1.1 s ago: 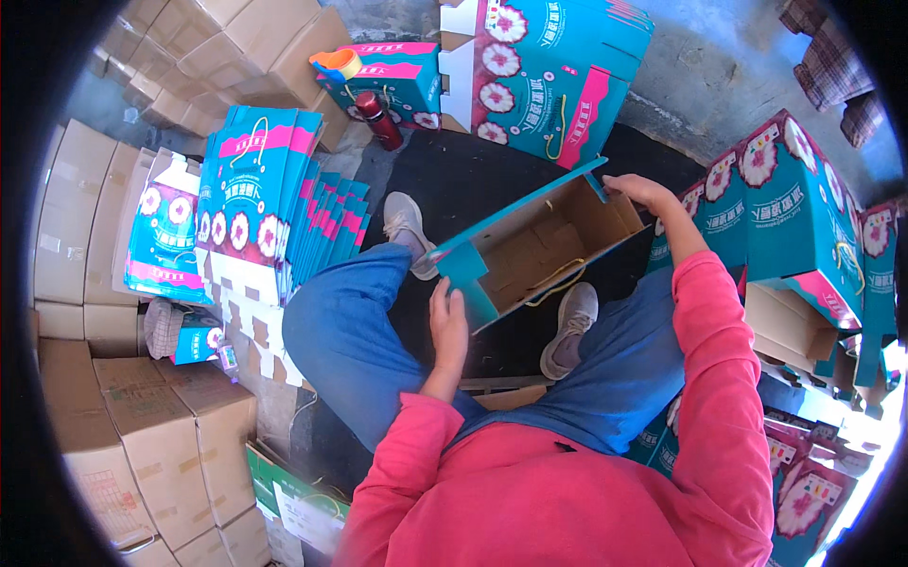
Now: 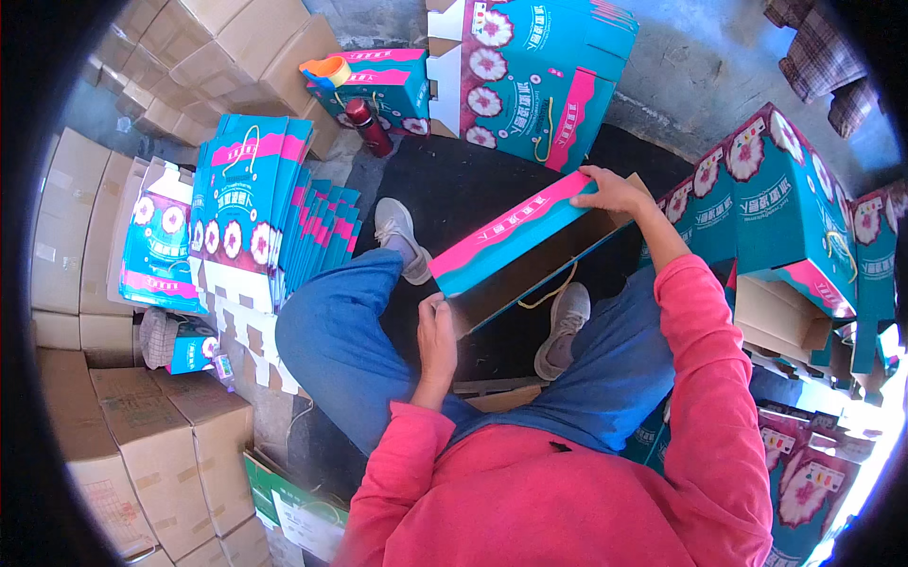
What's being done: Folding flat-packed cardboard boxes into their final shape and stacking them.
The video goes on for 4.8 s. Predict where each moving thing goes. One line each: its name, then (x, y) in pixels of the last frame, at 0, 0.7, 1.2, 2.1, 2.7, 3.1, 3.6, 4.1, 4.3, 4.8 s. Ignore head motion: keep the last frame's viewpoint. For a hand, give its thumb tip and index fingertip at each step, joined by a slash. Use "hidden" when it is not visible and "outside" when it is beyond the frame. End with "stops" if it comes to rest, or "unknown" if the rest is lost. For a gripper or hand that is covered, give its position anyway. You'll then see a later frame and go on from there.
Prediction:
teal and pink gift box with rope handle: (533, 249) (522, 255) (525, 250) (515, 249) (528, 248) (515, 221) (734, 163) (834, 222) stops
left hand: (442, 300)/(441, 292) (454, 292)/(453, 275) unknown
right hand: (570, 196)/(577, 167) (562, 226)/(539, 184) (585, 169)/(601, 146) (582, 254)/(578, 223) (570, 212)/(582, 190) (568, 171)/(592, 145) (872, 296)/(892, 279) (887, 330)/(887, 334) (885, 332)/(885, 344) (866, 378)/(884, 378)

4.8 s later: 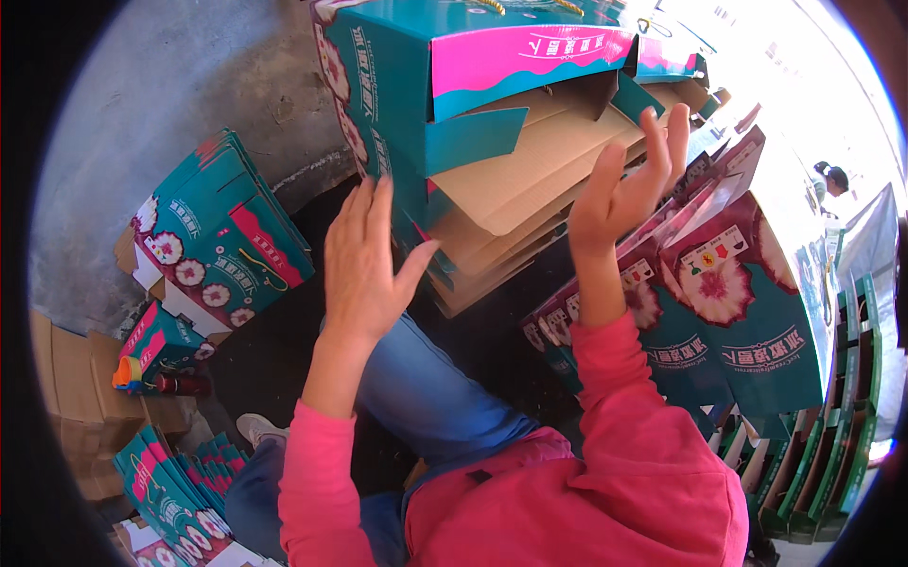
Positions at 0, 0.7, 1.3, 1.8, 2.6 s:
teal and pink gift box with rope handle: (475, 78) (475, 78) (551, 47) (535, 59) (535, 94)
stack of folded teal gift boxes: (475, 227) (465, 199) (490, 196) (488, 197) (509, 179)
left hand: (429, 242)/(380, 172) (335, 352)/(321, 336) (359, 319)/(340, 300) (386, 302)/(368, 284) (414, 272)/(402, 259)
right hand: (614, 145)/(637, 113) (350, 254)/(355, 254) (382, 241)/(400, 242) (393, 232)/(406, 235) (445, 198)/(452, 204)

